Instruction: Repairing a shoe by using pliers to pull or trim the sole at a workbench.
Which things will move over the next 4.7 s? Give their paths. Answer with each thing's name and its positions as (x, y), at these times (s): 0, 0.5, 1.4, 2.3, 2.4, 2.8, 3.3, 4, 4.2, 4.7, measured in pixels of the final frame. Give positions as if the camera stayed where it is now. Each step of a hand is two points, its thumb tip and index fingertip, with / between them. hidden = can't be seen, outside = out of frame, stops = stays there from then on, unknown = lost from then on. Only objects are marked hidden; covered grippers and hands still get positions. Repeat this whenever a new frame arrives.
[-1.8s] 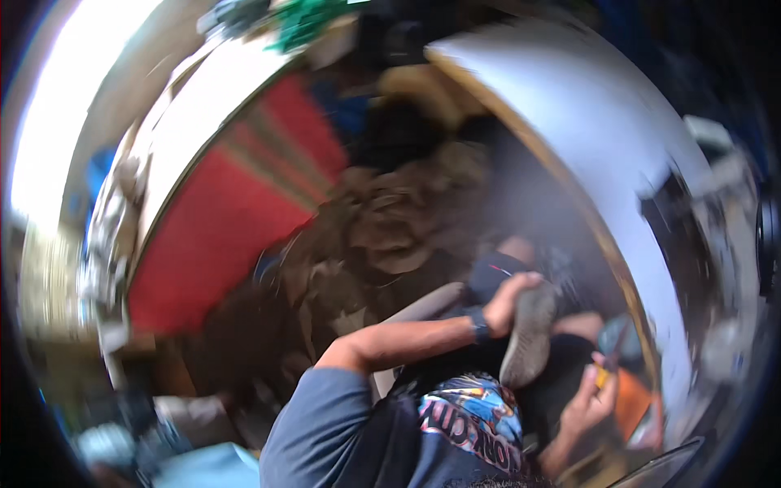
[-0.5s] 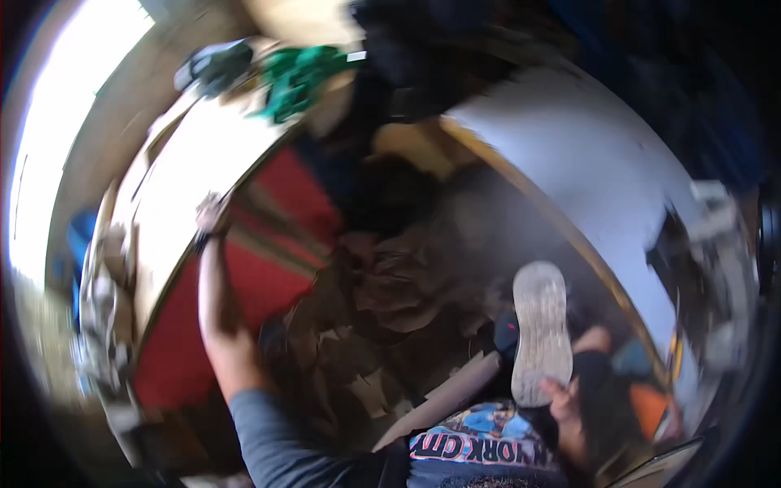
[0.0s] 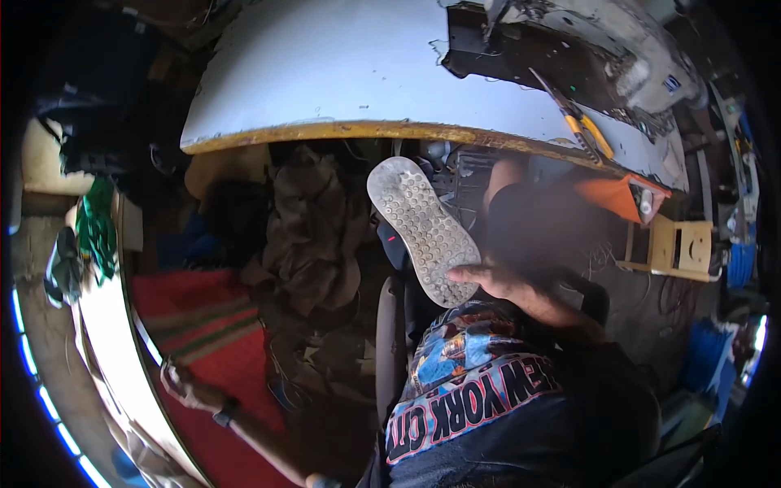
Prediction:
black shoe with white sole: (423, 231) (408, 257) (412, 257) (461, 269) (461, 272) (468, 271) (464, 270) (463, 272) (466, 272) (479, 280)
yellow-handled long-nose pliers: (578, 122) (578, 122) (578, 122) (574, 118) (571, 116) (580, 240) (548, 279) (541, 276) (540, 277) (527, 273)
large metal scissors: (154, 350) (463, 256) (493, 227) (494, 75) stops
left hand: (177, 374)/(167, 363) (449, 285)/(458, 269) (355, 220)/(373, 207) (439, 198)/(478, 185) (441, 200)/(476, 184) (464, 207)/(476, 196) (468, 209)/(462, 200) (452, 204)/(468, 205) (452, 203)/(469, 203) (484, 215)/(486, 209)
right hand: (450, 275)/(436, 253) (455, 285)/(444, 268) (478, 253)/(474, 245) (574, 135)/(583, 105) (575, 135)/(580, 106) (573, 252)/(573, 245) (556, 293)/(557, 275) (548, 292)/(549, 287) (547, 293)/(547, 289) (536, 294)/(534, 290)

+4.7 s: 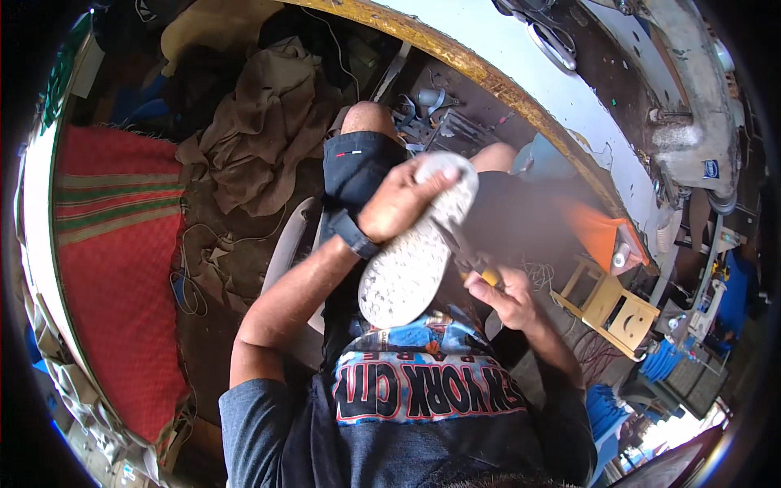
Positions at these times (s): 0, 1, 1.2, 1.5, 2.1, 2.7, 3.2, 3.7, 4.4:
black shoe with white sole: (415, 244) (407, 197) (408, 198) (409, 196) (406, 197) (402, 209) (409, 222) (406, 184) (407, 184)
yellow-handled long-nose pliers: (472, 261) (481, 249) (480, 250) (477, 251) (495, 253) (471, 267) (478, 247) (473, 247) (471, 244)
left hand: (453, 172)/(457, 169) (422, 145)/(402, 113) (418, 144)/(397, 114) (418, 149)/(398, 116) (410, 139)/(407, 114) (390, 122)/(419, 123) (415, 142)/(432, 150) (378, 133)/(368, 101) (389, 144)/(371, 104)
right hand: (473, 288)/(472, 283) (496, 273)/(508, 257) (495, 274)/(507, 260) (484, 278)/(500, 264) (490, 277)/(499, 271) (486, 292)/(473, 297) (471, 270)/(466, 270) (472, 267)/(488, 257) (475, 270)/(492, 260)

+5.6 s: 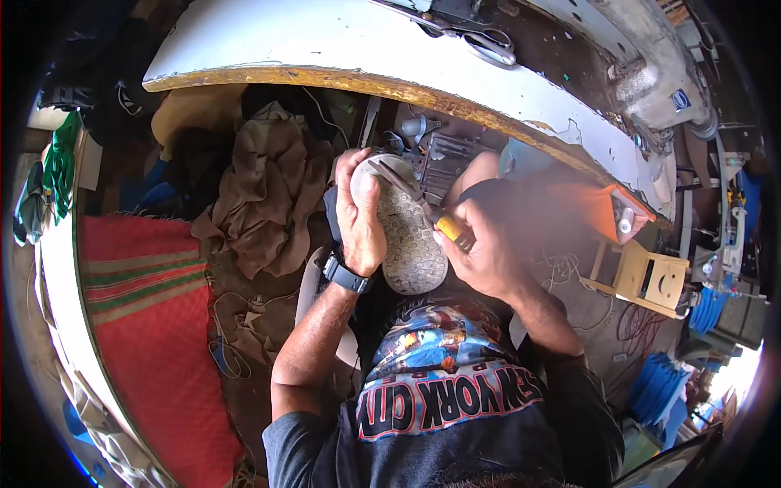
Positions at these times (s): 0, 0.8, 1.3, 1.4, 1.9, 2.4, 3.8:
black shoe with white sole: (403, 227) (344, 232) (322, 321) (344, 320) (340, 321) (307, 231) outside
yellow-handled long-nose pliers: (437, 217) (451, 174) (301, 143) (284, 129) hidden hidden hidden
left hand: (373, 179)/(371, 157) (265, 174)/(311, 160) (289, 299)/(302, 289) (312, 298)/(327, 288) (307, 298)/(323, 286) (256, 228)/(273, 209) (248, 166)/(245, 162)
right hand: (440, 236)/(455, 224) (447, 193)/(446, 190) (310, 152)/(319, 147) (292, 137)/(299, 131) (244, 149)/(246, 141) (383, 182)/(385, 175) outside

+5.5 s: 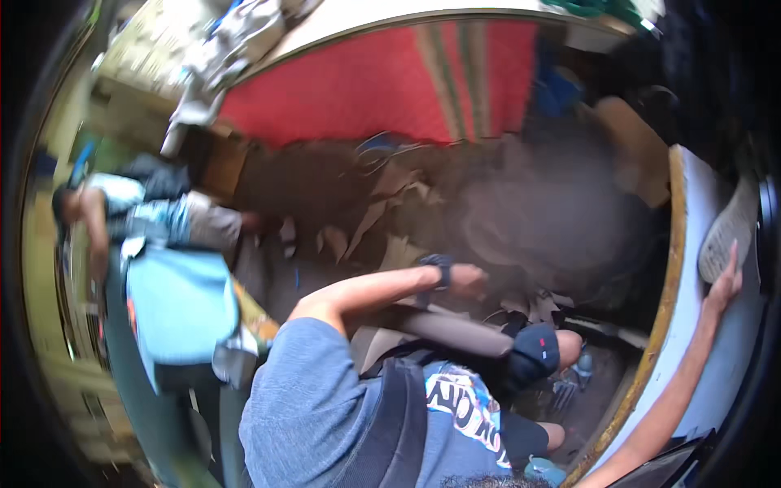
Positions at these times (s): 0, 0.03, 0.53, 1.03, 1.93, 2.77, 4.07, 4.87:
black shoe with white sole: (730, 232) (729, 224) (739, 228) (732, 236) (731, 226) (701, 293) (525, 359) (561, 366)
orange and black cutting pliers: (132, 311) (132, 311) (132, 311) (132, 311) (131, 323) (135, 173) (531, 389) (485, 443)
left hand: (477, 298)/(484, 292) (486, 291)/(492, 284) (472, 338)/(464, 319) (232, 186)/(220, 172) (130, 303)/(127, 306) (135, 180)/(143, 163) (513, 371)/(529, 371) (591, 316)/(605, 323)
right hand: (734, 240)/(729, 241) (734, 235)/(728, 238) (734, 222)/(728, 236) (732, 244)/(725, 247) (732, 238)/(726, 236) (687, 335)/(693, 314) (531, 389)/(541, 379) (454, 439)/(467, 435)

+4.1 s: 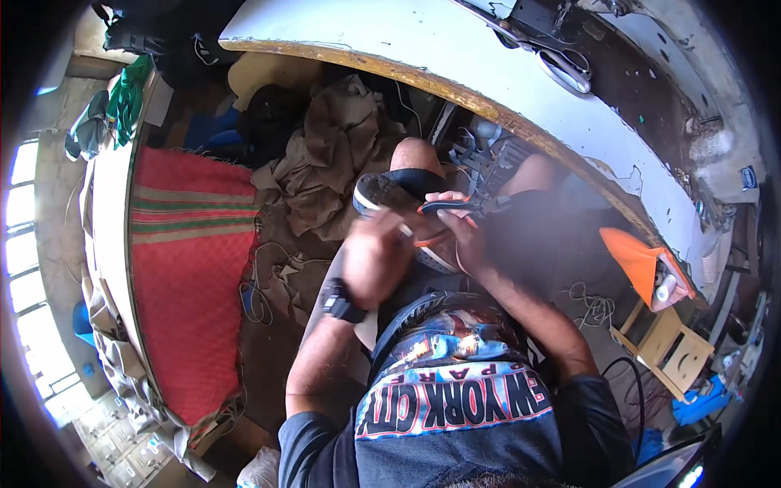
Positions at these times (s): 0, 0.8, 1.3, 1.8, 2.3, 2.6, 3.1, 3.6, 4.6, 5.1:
black shoe with white sole: (400, 217) (384, 182) (374, 220) (386, 233) (395, 235) (389, 236) (368, 199) (378, 203) (389, 207) (388, 212)
orange and black cutting pliers: (444, 213) (472, 289) (489, 250) (489, 246) (495, 241) (490, 251) (497, 229) (463, 245) (510, 207) (486, 229)
left hand: (404, 235)/(409, 216) (314, 150)/(343, 127) (331, 144)/(371, 121) (376, 142)/(414, 140) (392, 147)/(422, 144) (373, 139)/(416, 135) (321, 137)/(344, 116) (357, 146)/(373, 123) (339, 136)/(367, 120) (348, 138)/(379, 123)
right hand: (442, 214)/(436, 198) (452, 327)/(457, 308) (479, 278)/(485, 269) (490, 276)/(480, 257) (493, 265)/(492, 241) (481, 278)/(485, 263) (491, 267)/(481, 274) (459, 272)/(453, 279) (485, 239)/(485, 233) (461, 262)/(465, 245)

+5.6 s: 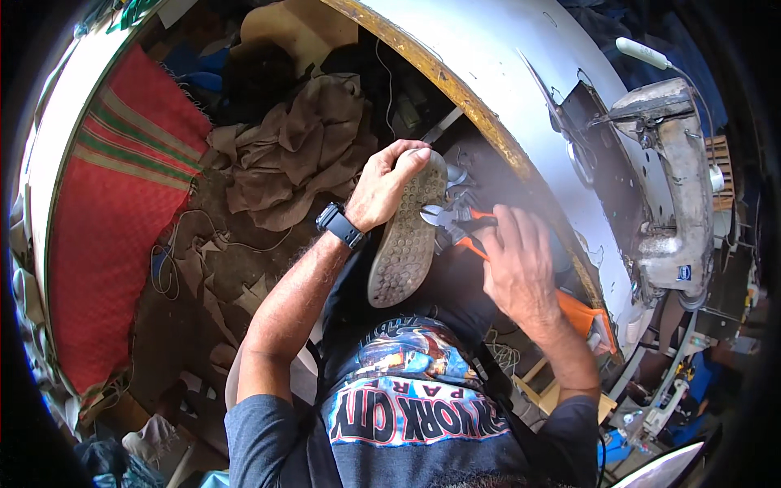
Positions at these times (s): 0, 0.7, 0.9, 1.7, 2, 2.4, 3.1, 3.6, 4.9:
black shoe with white sole: (408, 229) (405, 239) (397, 244) (391, 245) (394, 242) (396, 246) (388, 275) (391, 285) (407, 272)
orange and black cutting pliers: (466, 227) (460, 219) (457, 222) (470, 241) (478, 232) (468, 221) (477, 248) (473, 262) (494, 264)
left hand: (424, 152)/(427, 151) (430, 160)/(425, 163) (428, 162)/(423, 166) (423, 150)/(450, 168) (422, 151)/(442, 165) (434, 162)/(440, 171) (462, 212)/(454, 213) (449, 246)/(468, 241) (461, 190)/(473, 212)
right hand: (492, 249)/(495, 232) (494, 243)/(497, 216) (490, 238)/(495, 226) (462, 266)/(463, 254) (504, 252)/(505, 237) (505, 239)/(506, 223) (490, 268)/(493, 263) (489, 283)/(499, 267) (487, 272)/(491, 255)

